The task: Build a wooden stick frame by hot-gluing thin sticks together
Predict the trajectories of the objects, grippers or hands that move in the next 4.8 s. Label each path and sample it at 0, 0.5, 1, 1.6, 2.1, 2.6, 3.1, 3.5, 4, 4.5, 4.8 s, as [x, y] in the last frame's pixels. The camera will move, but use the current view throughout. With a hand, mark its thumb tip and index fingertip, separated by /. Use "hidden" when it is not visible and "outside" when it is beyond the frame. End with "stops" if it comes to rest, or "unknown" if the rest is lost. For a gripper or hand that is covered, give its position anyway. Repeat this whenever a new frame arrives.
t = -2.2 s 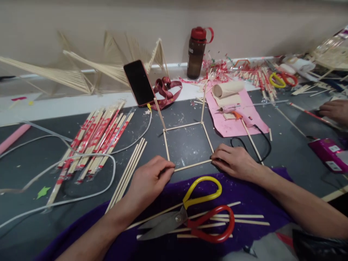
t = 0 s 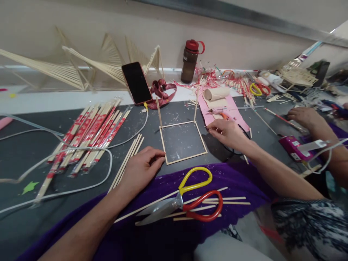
square wooden stick frame: [183, 142] [184, 142] [181, 142] [177, 143] stops
bunch of bare wooden sticks: [127, 161] [127, 161] [127, 161] [127, 161] [127, 161] [122, 169] [122, 165] [115, 162] [110, 158] [108, 163] [108, 162]
left hand: [164, 158]/[166, 156] [161, 153]/[168, 149] [160, 155]/[166, 153] [158, 155]/[161, 154] [156, 153]/[160, 150] [132, 153]/[127, 151] [119, 169]/[122, 165] [111, 166]/[114, 163] [107, 163]/[108, 160] stops
right hand: [212, 129]/[210, 130] [200, 138]/[200, 131] [200, 139]/[197, 134] [196, 140]/[194, 136] [198, 141]/[195, 137] [201, 141]/[198, 141] stops

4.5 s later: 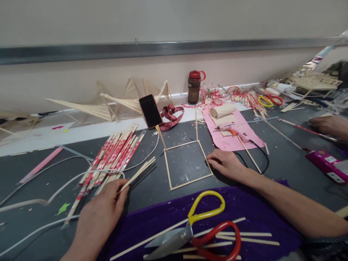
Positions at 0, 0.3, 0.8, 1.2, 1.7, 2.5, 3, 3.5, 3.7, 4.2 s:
single thin wooden stick: [162, 138] [162, 138] [162, 138] [162, 138] [162, 138] [162, 138] [162, 138] [162, 141] [161, 142] [170, 146]
bunch of bare wooden sticks: [126, 186] [125, 186] [126, 185] [126, 185] [130, 186] [132, 193] [139, 175] hidden hidden hidden
left hand: [126, 187]/[126, 185] [126, 186]/[126, 184] [127, 187]/[127, 183] [127, 187]/[127, 180] [130, 189]/[129, 183] [133, 193]/[132, 193] [147, 170]/[150, 168] [162, 153]/[166, 149] stops
right hand: [210, 161]/[208, 163] [211, 162]/[208, 164] [211, 162]/[208, 163] [214, 159]/[211, 160] [212, 164]/[210, 166] [210, 167]/[209, 169] [210, 167]/[209, 169] [170, 150]/[166, 143] [165, 146]/[163, 146] [172, 147]/[171, 150]

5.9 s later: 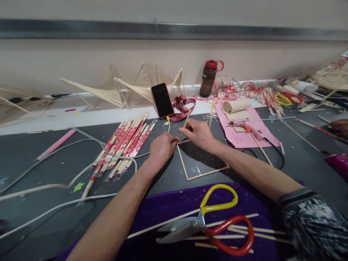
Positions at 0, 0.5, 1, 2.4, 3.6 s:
single thin wooden stick: [185, 124] [187, 122] [202, 118] [165, 126] [158, 125]
left hand: [175, 141]/[178, 141] [174, 140]/[176, 136] [182, 137]/[181, 138] [189, 139]/[185, 140] [191, 145]/[192, 140]
right hand: [180, 129]/[186, 132] [184, 125]/[184, 128] [193, 122]/[194, 126] [187, 144]/[187, 146] [194, 141]/[193, 150]

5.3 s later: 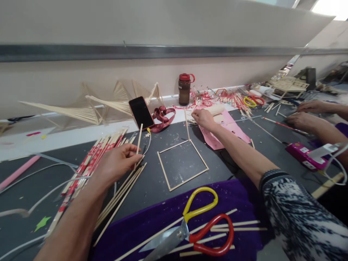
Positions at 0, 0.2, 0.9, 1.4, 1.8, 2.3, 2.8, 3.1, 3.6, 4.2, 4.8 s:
single thin wooden stick: hidden [144, 147] [210, 227] [158, 212] [148, 213] stops
right hand: [194, 115]/[193, 117] [199, 113]/[195, 114] [200, 107]/[195, 106] [197, 147]/[192, 149] [172, 148]/[172, 148] [171, 147]/[172, 147] [164, 151]/[161, 152] [160, 154]/[159, 155] [159, 155]/[159, 156] [156, 154]/[156, 154] [158, 147]/[155, 146]

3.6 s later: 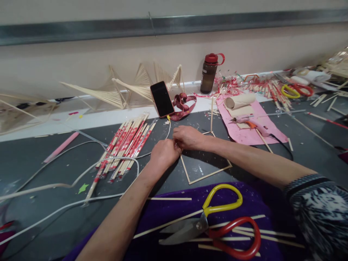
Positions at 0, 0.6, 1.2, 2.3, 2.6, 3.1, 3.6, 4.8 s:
pink hot glue gun: [251, 123] [251, 123] [251, 123] [251, 123] [254, 120] [266, 115] [280, 93] [201, 131]
right hand: [178, 142]/[177, 143] [176, 141]/[175, 141] [179, 134]/[177, 133] unknown

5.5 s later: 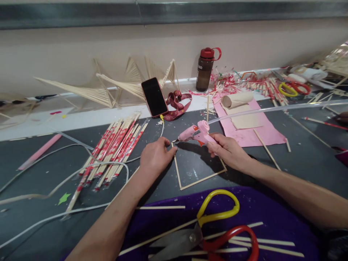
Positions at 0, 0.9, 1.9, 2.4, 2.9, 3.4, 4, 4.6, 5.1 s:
pink hot glue gun: [197, 133] [193, 134] [206, 118] [200, 131] [196, 131] [195, 132] [193, 132] [194, 131] [200, 129]
left hand: [175, 148]/[168, 145] [175, 149]/[169, 151] [174, 149]/[168, 151] [173, 149]/[169, 152] [175, 151]/[169, 153] stops
right hand: [208, 144]/[205, 145] [204, 145]/[201, 145] [221, 141]/[213, 138] [216, 146]/[208, 143] [207, 142]/[202, 140] [206, 141]/[202, 142] [204, 142]/[200, 143] [204, 142]/[201, 139] [205, 143]/[203, 144]

